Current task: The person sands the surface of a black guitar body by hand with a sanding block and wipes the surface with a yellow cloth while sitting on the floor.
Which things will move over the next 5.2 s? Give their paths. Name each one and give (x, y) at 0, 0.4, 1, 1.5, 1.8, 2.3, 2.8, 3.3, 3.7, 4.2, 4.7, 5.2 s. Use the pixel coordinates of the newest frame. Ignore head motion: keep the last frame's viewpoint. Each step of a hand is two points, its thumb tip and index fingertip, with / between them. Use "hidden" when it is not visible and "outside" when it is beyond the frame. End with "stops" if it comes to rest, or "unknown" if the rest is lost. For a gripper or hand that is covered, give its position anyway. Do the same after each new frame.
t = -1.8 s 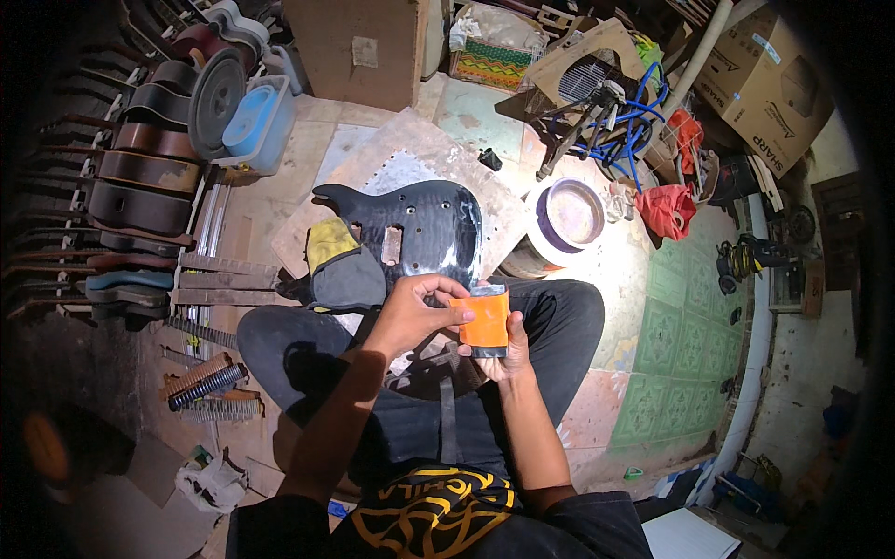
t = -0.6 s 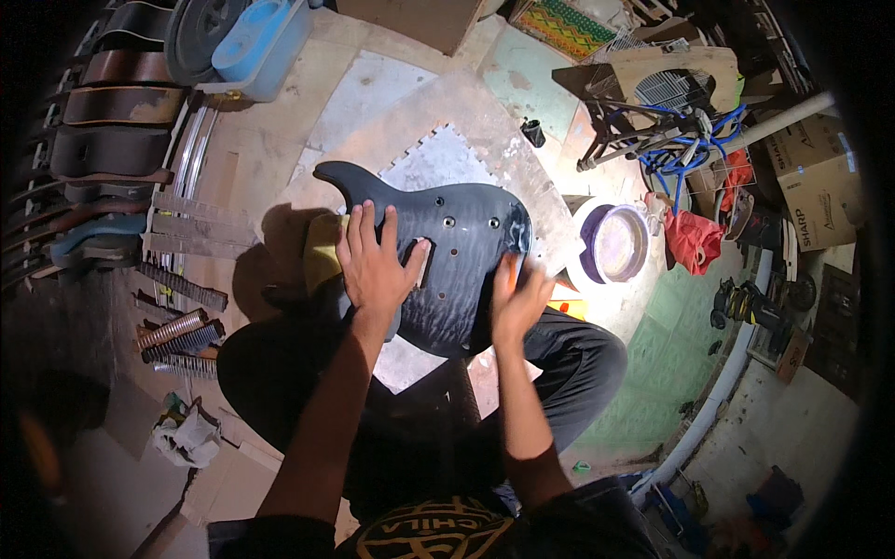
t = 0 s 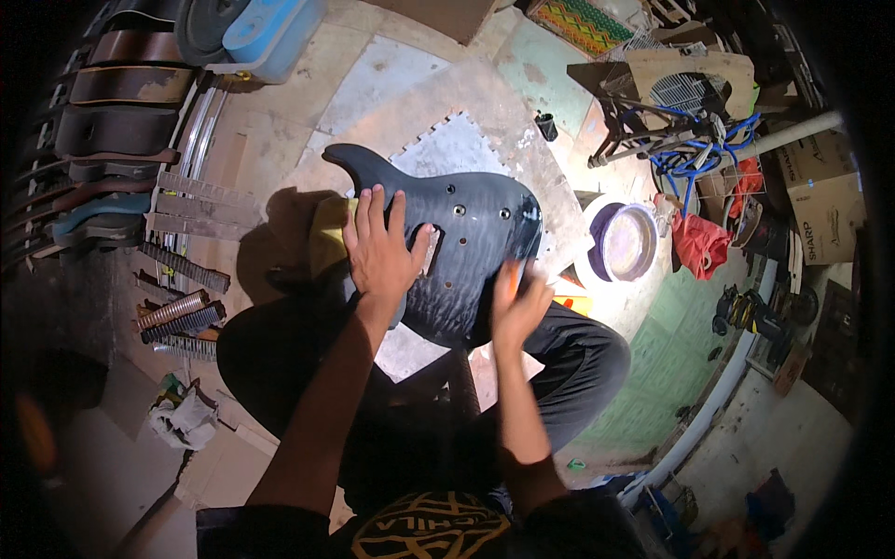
black guitar body: (442, 252) (441, 251) (440, 253) (473, 243) (441, 233) (440, 232) (438, 226) (457, 244) (439, 246) (440, 245) (458, 252) (458, 252)
sanding block with orange sandpaper: (523, 277) (533, 236) (528, 246) (501, 297) (478, 287) (505, 228) (473, 275) (506, 246) (488, 293) (489, 325) (532, 330) (517, 326)
yellow and grey cloth: (330, 245) (330, 245) (330, 245) (330, 245) (330, 245) (330, 245) (330, 245) (330, 245) (330, 245) (330, 245) (437, 303) (471, 191)
left hand: (426, 227)/(401, 195) (423, 228)/(401, 196) (426, 229)/(399, 198) (423, 211)/(406, 185) (399, 208)/(379, 184) (400, 206)/(379, 179) (400, 202)/(377, 176) (416, 226)/(391, 197) (414, 226)/(387, 196) (406, 216)/(369, 181) (438, 315)/(452, 292) (508, 192)/(513, 163)
right hand: (508, 264)/(531, 262) (515, 245)/(538, 247) (511, 253)/(535, 251) (508, 280)/(528, 276) (471, 275)/(497, 270) (486, 240)/(513, 235) (462, 270)/(489, 260) (481, 262)/(500, 258) (481, 278)/(505, 272) (479, 320)/(498, 311) (544, 320)/(545, 305) (521, 320)/(533, 302)

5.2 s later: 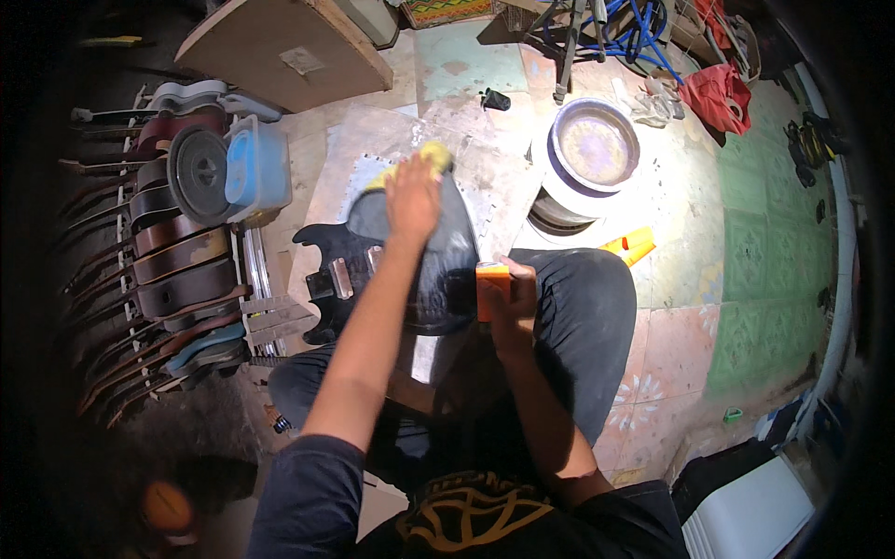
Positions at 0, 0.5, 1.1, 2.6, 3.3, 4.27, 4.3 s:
sanding block with orange sandpaper: (492, 291) (497, 293) (593, 295) (588, 308) (585, 300) stops
yellow and grey cloth: (406, 203) (421, 274) (338, 286) stops
left hand: (441, 182)/(432, 158) (467, 290)/(471, 273) (436, 259)/(413, 219) (492, 226)/(458, 179) (476, 207)/(428, 169) (493, 278)/(470, 212) (478, 256)/(443, 200)
right hand: (486, 283)/(504, 261) (491, 280)/(504, 257) (621, 285)/(599, 243) (621, 309)/(592, 255) (615, 298)/(589, 245) stops

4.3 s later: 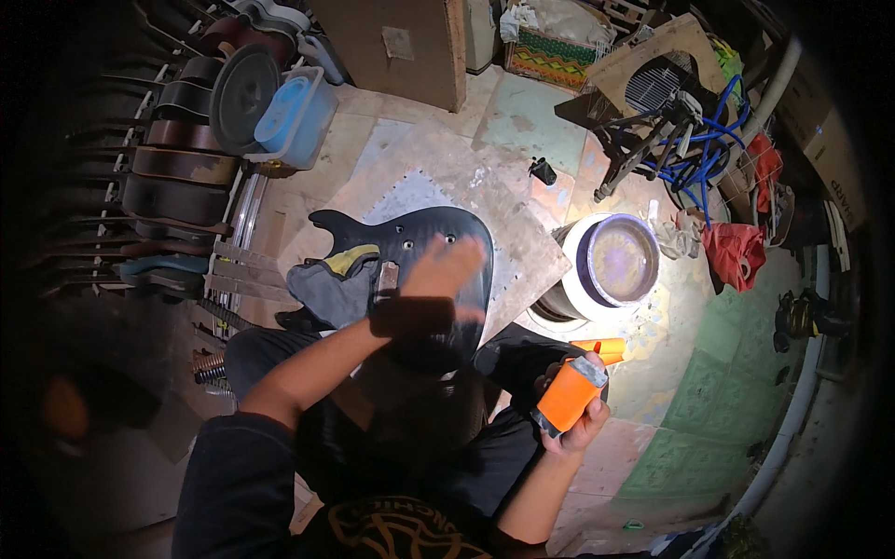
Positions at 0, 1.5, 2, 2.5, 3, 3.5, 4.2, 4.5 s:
sanding block with orange sandpaper: (569, 395) hidden hidden hidden (490, 409) (474, 407) (474, 411) (469, 404)
left hand: (478, 313)/(468, 248) (490, 353)/(493, 280) (484, 335)/(491, 255) (486, 386)/(490, 313) (459, 388)/(472, 359) (455, 393)/(456, 381) (450, 400)/(462, 382) (446, 392)/(461, 375)

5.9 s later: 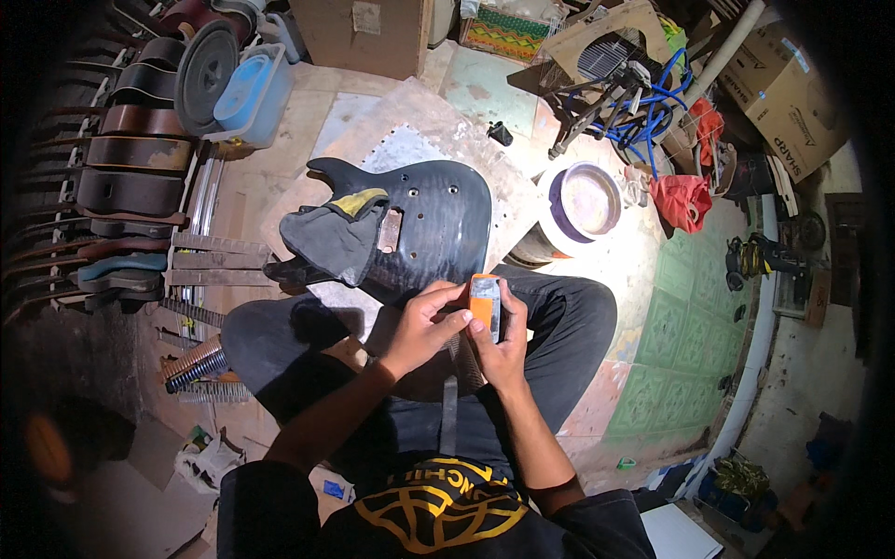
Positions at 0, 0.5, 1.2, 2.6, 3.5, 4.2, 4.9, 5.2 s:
black guitar body: (407, 232) (410, 230) (401, 233) (398, 243) (395, 244) (385, 233) (393, 242) (394, 241)
sanding block with orange sandpaper: (484, 307) (606, 208) (601, 208) (494, 218) (482, 252) (469, 252) (464, 284) (461, 295)
yellow and grey cloth: (336, 238) (326, 225) (329, 234) (313, 206) (310, 212) (314, 216) (309, 212) (309, 211)
left hand: (470, 317)/(471, 287) (398, 249)/(371, 209) (481, 266)/(427, 210) (410, 222)/(384, 196) (409, 223)/(381, 197) (383, 209)/(363, 189) (397, 218)/(373, 198) (406, 218)/(380, 196)
right hand: (469, 323)/(498, 285) (598, 215)/(609, 198) (593, 210)/(607, 196) (494, 240)/(481, 211) (477, 282)/(472, 254) (453, 269)/(455, 245) (462, 292)/(456, 274) (459, 306)/(454, 276)

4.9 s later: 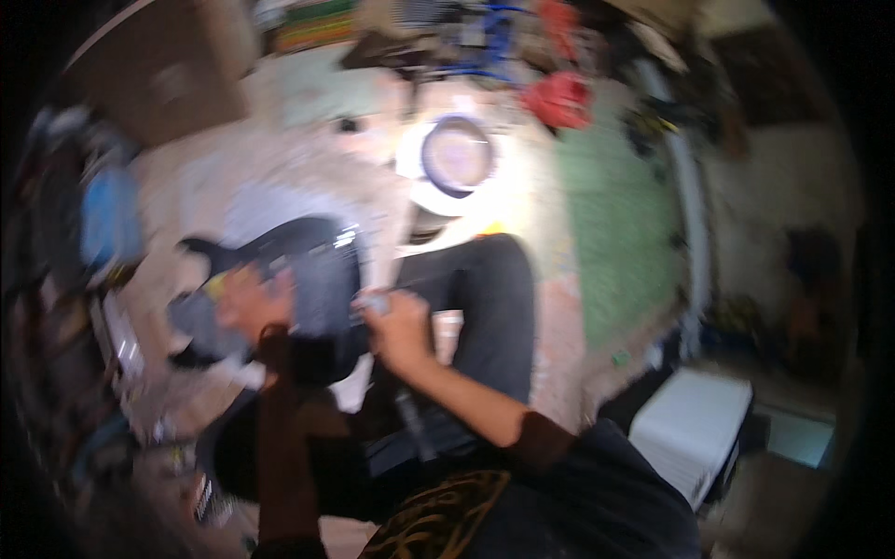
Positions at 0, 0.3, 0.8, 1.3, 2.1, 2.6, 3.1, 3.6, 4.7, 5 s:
sanding block with orange sandpaper: (373, 305) (376, 317) (380, 290) (373, 240) (362, 219) (361, 222) (376, 249) (350, 239) (327, 291) (325, 281)
right hand: (376, 313)/(361, 300) (380, 327)/(359, 304) (385, 317)/(367, 290) (380, 254)/(364, 229) (369, 243)/(355, 217) (363, 238)/(351, 217) (378, 270)/(362, 244) (350, 258)/(348, 232) (328, 302)/(312, 283) (330, 299)/(311, 281)

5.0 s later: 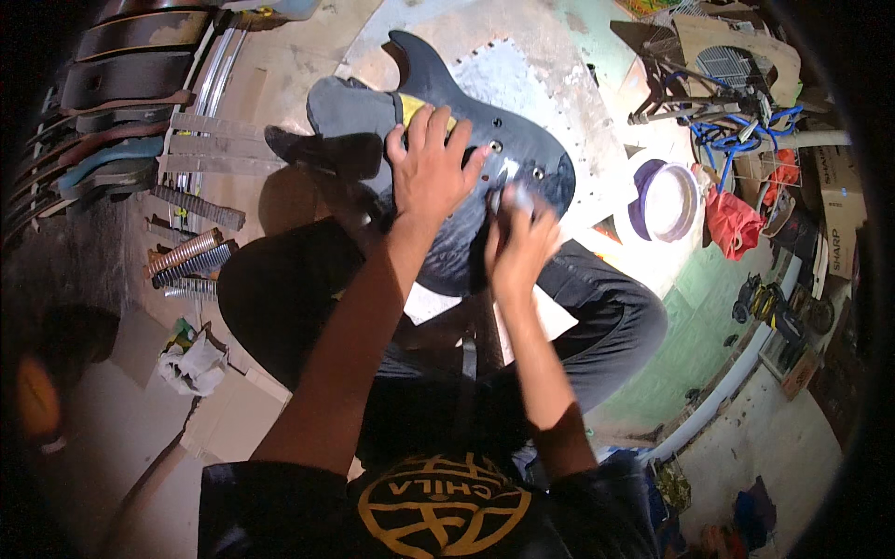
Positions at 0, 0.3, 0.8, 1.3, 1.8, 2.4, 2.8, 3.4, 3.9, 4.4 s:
sanding block with orange sandpaper: (516, 201) (542, 198) (560, 190) (538, 220) (570, 192) (549, 216) (510, 255) (516, 257) (551, 219) (522, 224)
right hand: (501, 217)/(506, 191) (524, 209)/(550, 191) (548, 197)/(568, 179) (535, 211)/(563, 199) (560, 193)/(577, 194) (529, 220)/(553, 219) (505, 240)/(533, 237) (502, 252)/(530, 253) (535, 215)/(560, 220) (509, 215)/(538, 211)

